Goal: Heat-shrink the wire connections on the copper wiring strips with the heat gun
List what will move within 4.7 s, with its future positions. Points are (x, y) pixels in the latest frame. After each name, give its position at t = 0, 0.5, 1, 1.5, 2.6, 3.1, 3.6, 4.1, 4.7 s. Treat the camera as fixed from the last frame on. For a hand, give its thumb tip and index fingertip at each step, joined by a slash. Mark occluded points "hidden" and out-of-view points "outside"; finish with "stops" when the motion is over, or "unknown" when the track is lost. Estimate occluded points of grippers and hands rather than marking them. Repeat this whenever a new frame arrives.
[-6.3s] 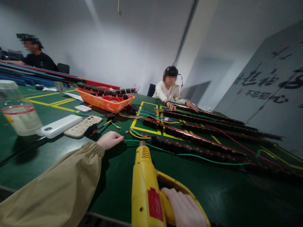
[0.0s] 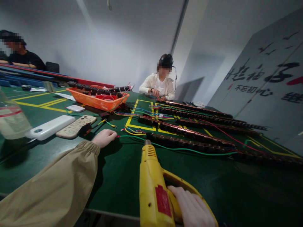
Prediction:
yellow heat gun: hidden (137, 179) (120, 176) (119, 176) (145, 186) (148, 187) (151, 189) (135, 179) (120, 177)

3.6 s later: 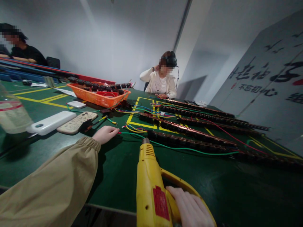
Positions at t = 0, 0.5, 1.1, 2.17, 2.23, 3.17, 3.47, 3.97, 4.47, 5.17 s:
yellow heat gun: (151, 185) (136, 176) (121, 174) (136, 178) (138, 179) (150, 182) (144, 178) (133, 174) (119, 172) (135, 176)
right hand: (175, 210)/(167, 186) (132, 226)/(150, 176) (116, 226)/(135, 174) (160, 203)/(151, 179) (161, 205)/(154, 180) (167, 208)/(165, 185) (151, 226)/(160, 181) (125, 224)/(148, 175) (108, 222)/(135, 172) outside/(152, 177)

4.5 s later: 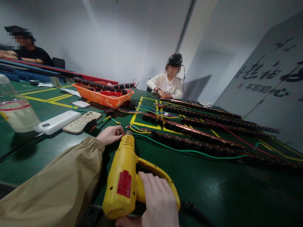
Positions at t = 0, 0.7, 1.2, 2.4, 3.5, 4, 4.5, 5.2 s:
yellow heat gun: (124, 174) (141, 178) (154, 182) (143, 178) (142, 183) hidden hidden (140, 181)
right hand: (114, 226)/(140, 174) outside/(157, 180) (186, 213)/(171, 187) (152, 213)/(157, 181) (169, 213)/(156, 183) unknown

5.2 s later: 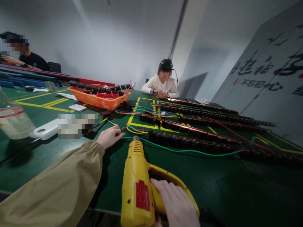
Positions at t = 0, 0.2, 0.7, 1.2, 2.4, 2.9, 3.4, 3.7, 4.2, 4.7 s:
yellow heat gun: (139, 181) (131, 181) (131, 181) (133, 181) (128, 179) (125, 179) (125, 179) (126, 179) (128, 179) (135, 178)
left hand: (125, 133)/(118, 138) (127, 133)/(125, 132) (127, 134)/(126, 134) (126, 132)/(123, 136) (126, 131)/(122, 134) (126, 131)/(123, 133) (126, 131)/(122, 132) (126, 131)/(122, 131) (125, 132)/(122, 133) (122, 128)/(120, 134)
right hand: (161, 212)/(152, 180) (155, 210)/(145, 179) (141, 210)/(146, 179) (147, 204)/(145, 177) outside/(166, 196) unknown

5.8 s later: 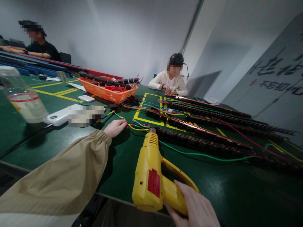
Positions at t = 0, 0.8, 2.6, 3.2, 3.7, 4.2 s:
yellow heat gun: (150, 172) (135, 172) (141, 172) (148, 169) (146, 170) (127, 170)
right hand: (170, 198)/(176, 183) (155, 196)/(160, 179) (160, 197)/(168, 182) (165, 195)/(175, 182) (164, 197)/(172, 182) (146, 192)/(154, 177)

